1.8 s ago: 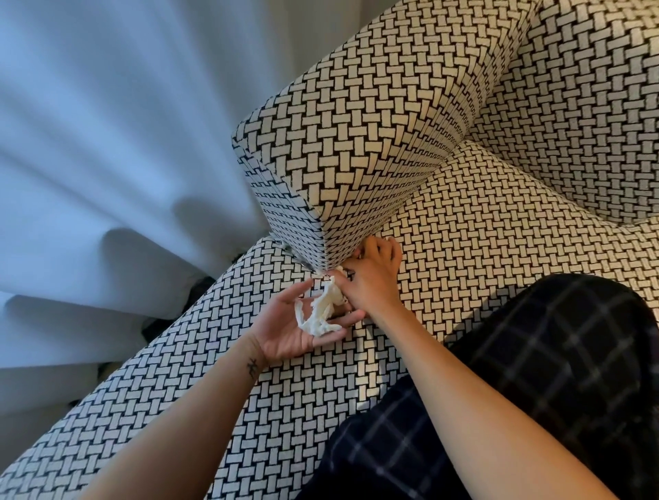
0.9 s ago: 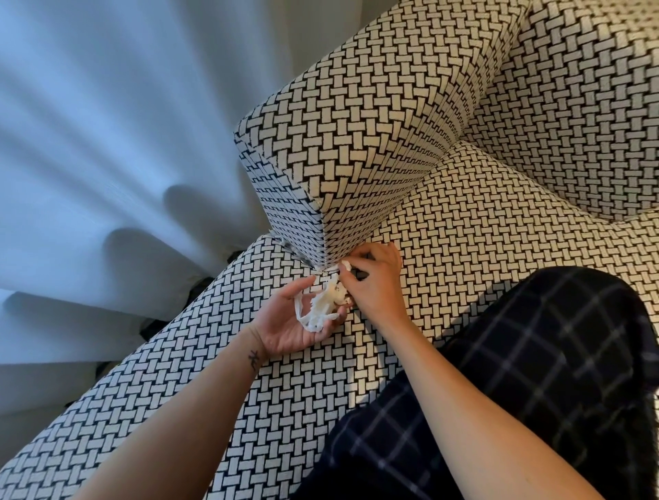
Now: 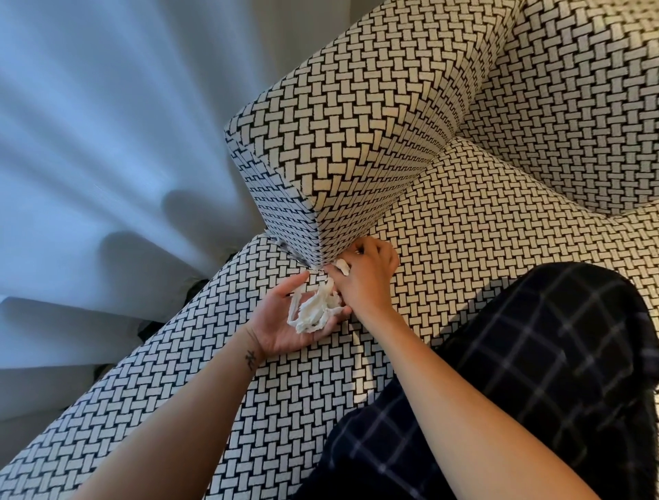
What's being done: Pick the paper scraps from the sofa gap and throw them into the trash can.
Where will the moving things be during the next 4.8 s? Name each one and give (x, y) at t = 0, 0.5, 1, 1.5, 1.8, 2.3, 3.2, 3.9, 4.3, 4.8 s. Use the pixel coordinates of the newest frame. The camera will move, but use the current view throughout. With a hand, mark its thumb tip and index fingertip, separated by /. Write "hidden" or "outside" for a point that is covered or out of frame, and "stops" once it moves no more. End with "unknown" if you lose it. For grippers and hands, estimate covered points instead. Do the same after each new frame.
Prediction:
white paper scraps: (315, 309) (317, 309) (319, 308) (318, 309) (318, 307) (318, 307) (312, 307) (301, 312) (323, 311) (419, 283)
left hand: (317, 274)/(343, 290) (317, 275)/(344, 289) (316, 275)/(350, 292) (317, 275)/(351, 291) (320, 275)/(352, 291) (319, 275)/(352, 291) (330, 313)/(347, 302) (313, 315)/(331, 295) (332, 304)/(352, 289) (423, 265)/(450, 272)
right hand: (323, 263)/(337, 261) (328, 265)/(336, 267) (333, 264)/(337, 265) (349, 258)/(350, 258) (352, 262)/(351, 263) (375, 255)/(374, 254) (318, 314)/(333, 270) (338, 276)/(340, 273) (329, 309)/(334, 305) (416, 288)/(423, 271)

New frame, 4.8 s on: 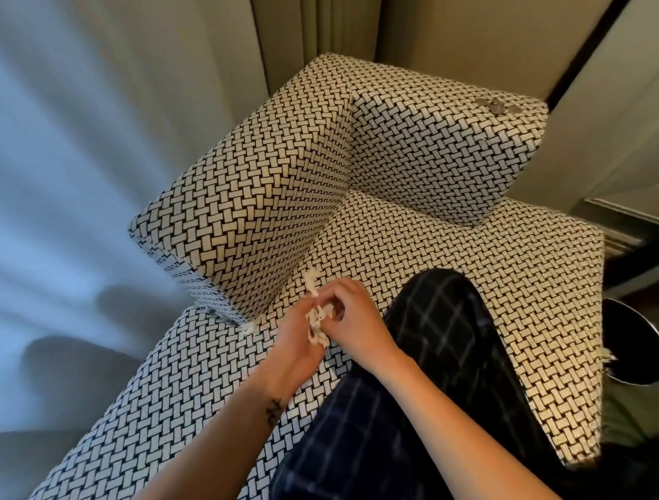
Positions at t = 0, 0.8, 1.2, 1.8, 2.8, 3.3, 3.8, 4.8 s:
white paper scraps: (317, 314) (570, 269) (657, 288) (653, 324) hidden hidden hidden hidden
left hand: (318, 298)/(342, 299) (580, 263)/(591, 259) (655, 298)/outside (658, 302)/outside (466, 219)/(487, 232) (269, 283)/(304, 284) (245, 333)/(278, 335) (220, 338)/(255, 344)
right hand: (315, 319)/(316, 304) (578, 271)/(588, 247) outside/(658, 270) outside (536, 232)/(496, 226) (333, 258)/(304, 268) (282, 312)/(272, 311) (239, 331)/(258, 299)

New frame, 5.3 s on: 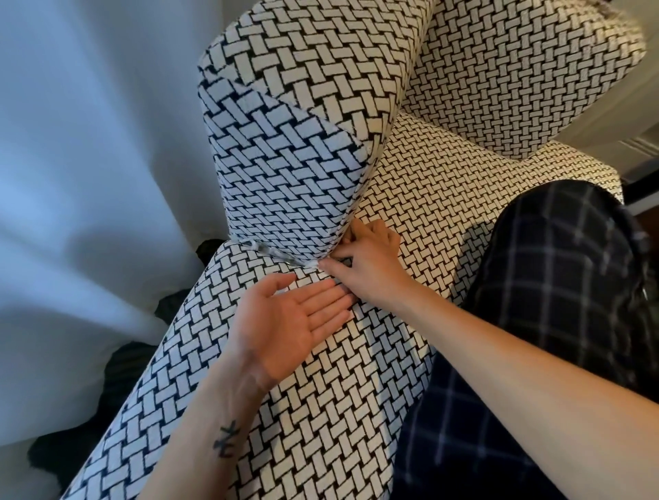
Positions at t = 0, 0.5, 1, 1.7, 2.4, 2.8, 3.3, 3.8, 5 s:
white paper scraps: (317, 264) (314, 266) (306, 279) (310, 285) (306, 288) (300, 300) (304, 291) (295, 296) (259, 283)
left hand: (302, 278)/(342, 284) (298, 276)/(335, 282) (300, 280)/(333, 279) (316, 289)/(336, 274) (314, 297)/(331, 274) (299, 277)/(321, 271) (303, 294)/(310, 265) (290, 285)/(305, 275) (243, 272)/(259, 249)
right hand: (315, 259)/(319, 262) (326, 262)/(330, 266) (331, 284)/(326, 279) (311, 282)/(325, 268) (307, 277)/(297, 262) (307, 300)/(293, 283) (334, 269)/(320, 254) (302, 263)/(294, 255) (330, 269)/(294, 254)

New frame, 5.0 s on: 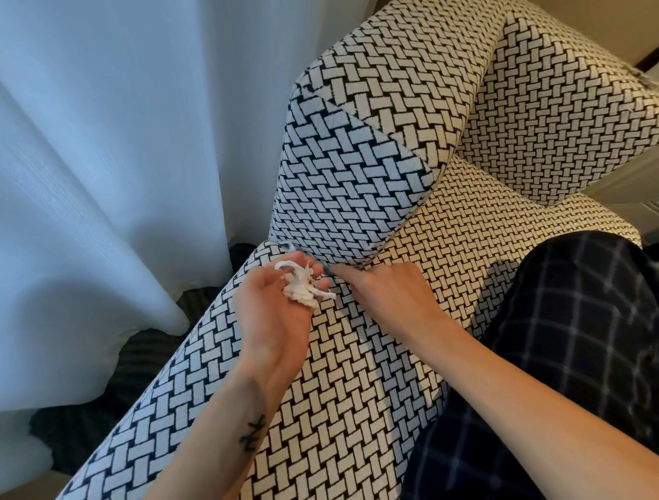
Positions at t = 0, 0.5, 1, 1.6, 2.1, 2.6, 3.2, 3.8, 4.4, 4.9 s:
white paper scraps: (301, 285) (298, 282) (308, 285) (316, 293) (328, 294) (329, 297) (314, 289) stops
left hand: (287, 271)/(305, 252) (282, 266)/(300, 250) (298, 271)/(312, 256) (318, 272)/(336, 264) (324, 285)/(334, 259) (326, 278)/(336, 263) (311, 282)/(310, 250) (310, 279)/(309, 248) (311, 281)/(314, 250) (310, 284)/(312, 252)
right hand: (361, 282)/(329, 263) (359, 281)/(340, 267) (368, 284)/(359, 272) (321, 286)/(314, 267) (354, 287)/(338, 257) (339, 285)/(337, 273) (343, 281)/(355, 266) (323, 268)/(358, 225) (340, 274)/(354, 248) (342, 273)/(348, 260)

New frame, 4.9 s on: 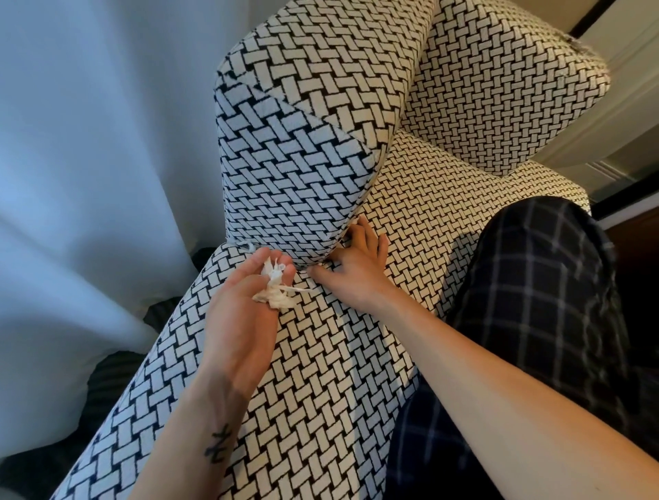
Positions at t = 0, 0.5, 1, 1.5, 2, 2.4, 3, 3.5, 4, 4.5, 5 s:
white paper scraps: (276, 287) (277, 286) (273, 287) (265, 284) (269, 287) (279, 286) (241, 281) (236, 282) (239, 282) (251, 283) (272, 283)
silver coin: hidden hidden hidden hidden hidden hidden hidden hidden hidden (298, 268) (318, 267)
left hand: (272, 282)/(270, 249) (272, 283)/(270, 249) (269, 282)/(269, 249) (256, 264)/(266, 247) (219, 269)/(264, 252) (236, 268)/(273, 255) (193, 269)/(235, 244) (188, 271)/(226, 245) (197, 270)/(233, 243) (222, 265)/(244, 243) (240, 267)/(266, 246)
right hand: (307, 266)/(312, 252) (303, 265)/(317, 224) (307, 265)/(310, 266) (307, 267)/(309, 277) (336, 274)/(329, 263) (307, 272)/(302, 255) (320, 262)/(305, 256) (280, 258)/(304, 285) (284, 258)/(298, 290) (310, 271)/(299, 264) (325, 274)/(307, 269)

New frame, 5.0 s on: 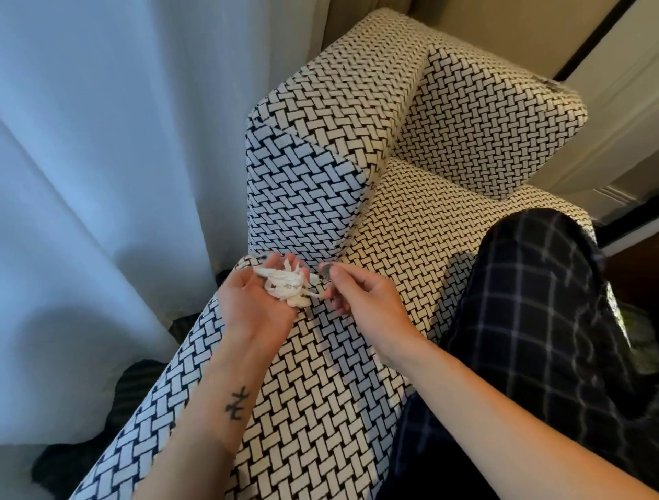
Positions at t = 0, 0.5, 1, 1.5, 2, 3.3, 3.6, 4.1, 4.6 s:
white paper scraps: (286, 283) (458, 232) (551, 163) (576, 104) (563, 93) (639, 174) outside outside outside
silver coin: (325, 271) (495, 217) (568, 155) (590, 98) (560, 78) (554, 97) stops
left hand: (260, 269)/(282, 253) (428, 209)/(453, 202) (530, 141)/(539, 145) (554, 89)/(558, 94) (540, 85)/(548, 83) (633, 164)/(627, 157) outside unknown
right hand: (331, 273)/(315, 269) (504, 217)/(501, 207) (582, 157)/(573, 152) (603, 98)/(593, 92) (568, 72)/(560, 71) outside/(654, 161) outside/(654, 225) unknown

